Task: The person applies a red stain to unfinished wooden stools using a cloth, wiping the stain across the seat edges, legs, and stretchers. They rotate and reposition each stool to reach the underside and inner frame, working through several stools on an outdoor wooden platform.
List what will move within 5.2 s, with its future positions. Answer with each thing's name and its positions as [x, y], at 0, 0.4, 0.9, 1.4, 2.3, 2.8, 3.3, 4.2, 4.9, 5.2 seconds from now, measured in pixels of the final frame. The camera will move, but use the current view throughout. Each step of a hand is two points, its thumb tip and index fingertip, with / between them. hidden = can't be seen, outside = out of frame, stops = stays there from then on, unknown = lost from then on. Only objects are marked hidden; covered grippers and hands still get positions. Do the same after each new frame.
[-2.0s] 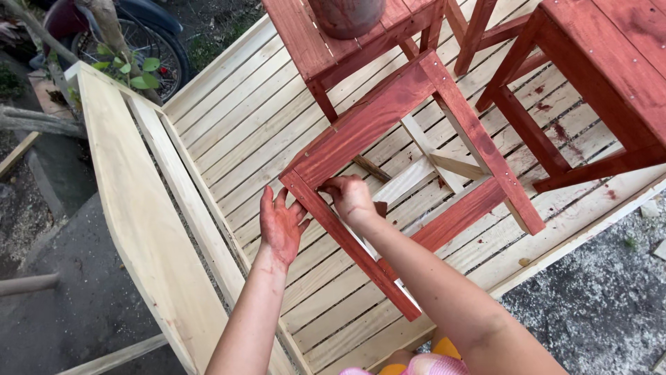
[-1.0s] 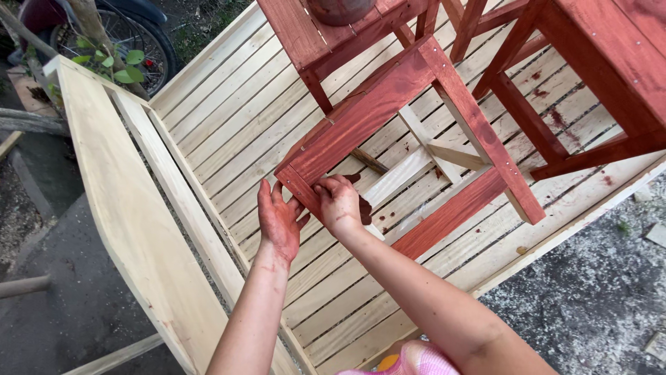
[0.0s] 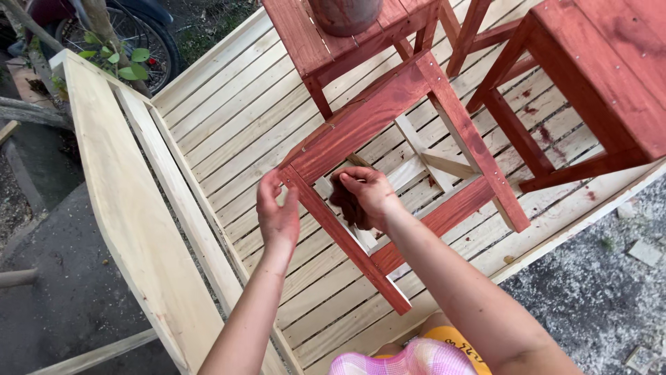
partly red-stained wooden stool: [402, 175] [399, 173] [399, 172] [398, 169] [398, 170] [398, 170] [397, 168] [396, 164] [395, 159] [393, 152]
dark red stain-soaked cloth: [350, 200] [378, 192] [340, 169] [345, 182] [339, 167] [430, 92] [280, 205] [340, 185] [363, 212] [361, 210]
left hand: [299, 187]/[284, 170] [353, 173]/[350, 166] [267, 176]/[276, 181] [271, 175]/[284, 174] [261, 170]/[283, 178] [265, 167]/[287, 174] [264, 171]/[299, 168] [272, 169]/[292, 170] [275, 165]/[289, 162] [287, 191]/[302, 193]
right hand: [343, 175]/[334, 179] [363, 190]/[354, 166] [319, 168]/[317, 181] [315, 174]/[311, 187] [369, 122]/[346, 125] [426, 71]/[408, 68] [316, 159]/[309, 162] [311, 177]/[316, 172] [372, 223]/[353, 212] [365, 229]/[354, 221]

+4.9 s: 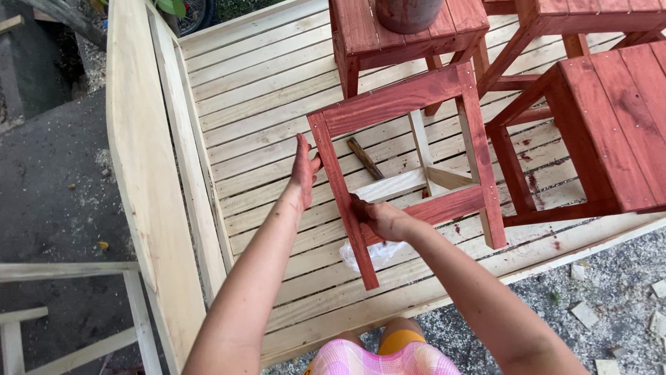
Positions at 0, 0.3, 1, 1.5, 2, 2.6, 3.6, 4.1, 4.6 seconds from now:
partly red-stained wooden stool: [406, 167] [404, 161] [399, 153] [401, 148] [398, 147] [400, 149] [398, 153] stops
dark red stain-soaked cloth: [360, 208] [358, 206] [345, 198] [353, 198] [353, 201] [354, 200] [352, 207] [434, 169] [355, 205]
left hand: [298, 138]/[305, 143] [299, 167]/[307, 175] [295, 183]/[303, 188] [300, 177]/[305, 181] [299, 175]/[305, 177] [302, 173]/[302, 177] [303, 170]/[307, 176] [304, 174]/[311, 178] [306, 173]/[317, 175]
right hand: [366, 220]/[351, 205] [357, 225]/[349, 215] [335, 216]/[337, 211] [351, 219]/[349, 214] [344, 205]/[344, 204] [361, 205]/[354, 203] [370, 208]/[364, 203] [430, 187]/[425, 184] [373, 210]/[363, 205]

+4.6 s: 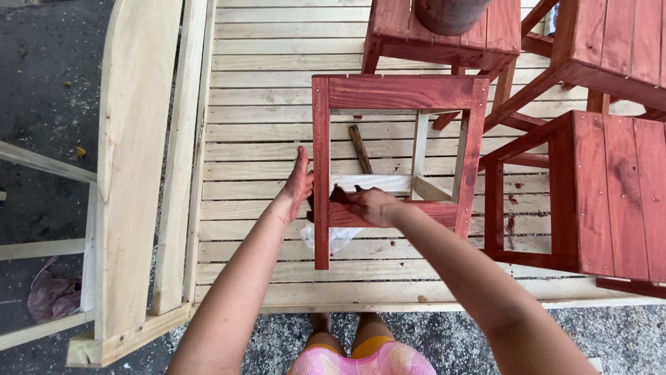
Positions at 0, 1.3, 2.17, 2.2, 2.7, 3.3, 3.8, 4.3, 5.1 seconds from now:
partly red-stained wooden stool: [395, 165] [399, 160] [395, 163] [395, 163] [392, 178] [388, 198] [381, 200] [361, 214] [364, 220]
dark red stain-soaked cloth: [337, 197] [428, 168] [397, 180] [399, 180] [428, 200] [421, 222] [414, 223] [416, 237] [411, 214]
left hand: [298, 149]/[310, 156] [363, 157]/[358, 139] [451, 189]/[428, 196] [454, 192]/[432, 198] [457, 219]/[433, 228] [449, 248]/[425, 254] [446, 240]/[421, 251] [429, 221]/[421, 221] [428, 180]/[426, 192]
right hand: [352, 207]/[344, 199] [462, 162]/[454, 161] [465, 176]/[455, 167] [466, 178]/[457, 169] [480, 194]/[476, 185] [510, 196]/[487, 201] [494, 189]/[459, 188] [463, 165]/[429, 171] [467, 176]/[434, 181]

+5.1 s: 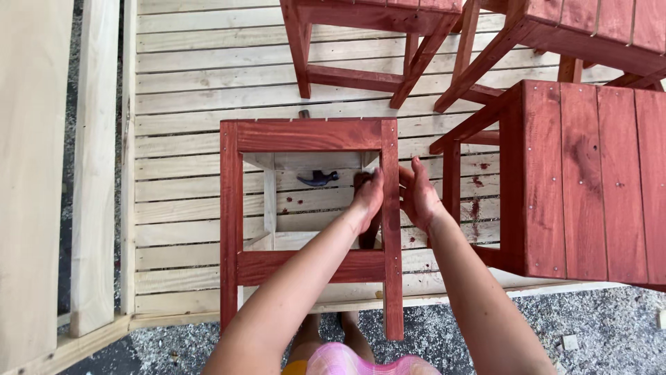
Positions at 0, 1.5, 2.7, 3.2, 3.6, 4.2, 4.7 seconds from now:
dark red stain-soaked cloth: [365, 203] [367, 224] [365, 184] [358, 182] [365, 174] [378, 200] [362, 209]
left hand: [379, 164]/[383, 177] [389, 217]/[384, 224] [394, 168]/[391, 185] [397, 158]/[393, 173] [394, 174]/[388, 186] [390, 196]/[391, 207] [394, 201]/[397, 215]
right hand: [418, 158]/[388, 165] [415, 156]/[386, 162] [426, 162]/[395, 170] [423, 165]/[393, 170] [422, 156]/[388, 163] [439, 161]/[392, 173] [439, 173]/[395, 180]

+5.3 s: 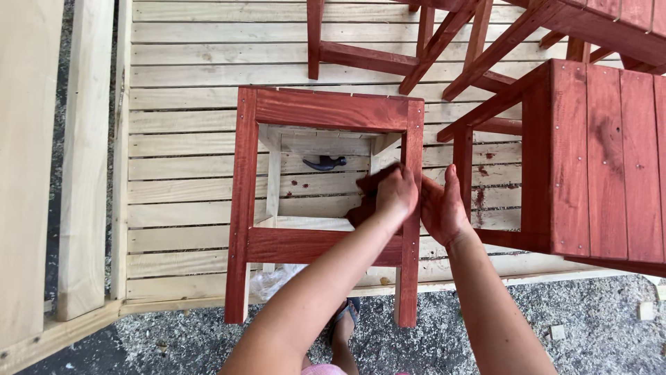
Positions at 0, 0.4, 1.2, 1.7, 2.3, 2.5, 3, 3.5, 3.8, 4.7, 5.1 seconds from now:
partly red-stained wooden stool: [327, 198] [325, 196] [330, 195] [330, 195] [330, 195] [327, 199] [324, 199] [325, 199] [322, 200] [324, 201] [310, 198]
dark red stain-soaked cloth: [371, 193] [379, 162] [375, 181] [359, 178] [381, 197] [383, 190] [386, 168] [379, 188] [385, 147] [342, 212] [369, 220]
left hand: [408, 163]/[409, 179] [409, 160]/[405, 174] [378, 159]/[376, 175] [365, 163]/[374, 165] [397, 196]/[408, 200] [412, 187]/[422, 191] [410, 167]/[419, 169] [403, 168]/[412, 173] [404, 144]/[414, 144] [402, 237]/[400, 234] [375, 237]/[375, 226]
right hand: [456, 166]/[406, 171] [452, 163]/[404, 170] [395, 187]/[384, 166] [371, 148]/[364, 140] [472, 166]/[452, 163] [459, 186]/[410, 190] [457, 187]/[405, 189] [447, 188]/[398, 191] [440, 190]/[396, 191] [444, 186]/[393, 188] [415, 184]/[378, 185]

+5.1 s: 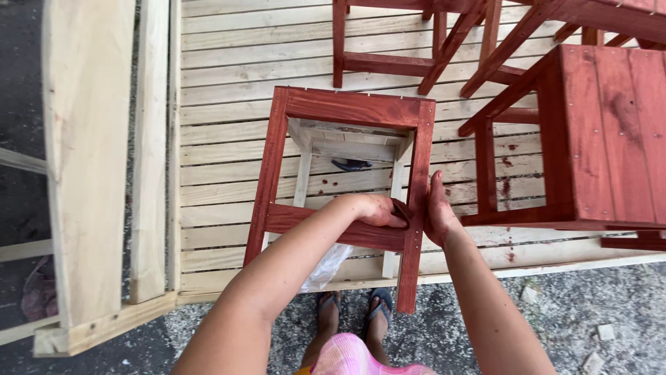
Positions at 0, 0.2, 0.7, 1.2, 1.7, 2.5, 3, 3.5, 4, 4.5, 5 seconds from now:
partly red-stained wooden stool: [343, 187] [337, 189] [350, 192] [343, 194] [343, 194] [309, 278] [309, 278] [328, 217] [337, 215] stops
dark red stain-soaked cloth: [399, 211] [356, 203] [337, 197] [382, 212] [298, 186] [376, 191] [380, 246] [325, 297] [310, 253] [297, 263] [296, 263]
left hand: [405, 227]/[405, 219] [362, 217]/[354, 210] [364, 218]/[346, 220] [391, 212]/[376, 211] [315, 173]/[312, 186] [355, 138]/[390, 127] [367, 174]/[383, 160] [284, 186]/[283, 175] [270, 211]/[284, 198] [270, 220]/[283, 205] [269, 219]/[283, 203]
right hand: [441, 173]/[405, 179] [438, 172]/[399, 180] [460, 179]/[412, 188] [453, 177]/[407, 184] [433, 177]/[429, 166] [431, 144]/[397, 135] [390, 224]/[371, 198] [360, 262]/[333, 253] [308, 274]/[307, 262] [281, 277]/[291, 249] [282, 269]/[283, 257]

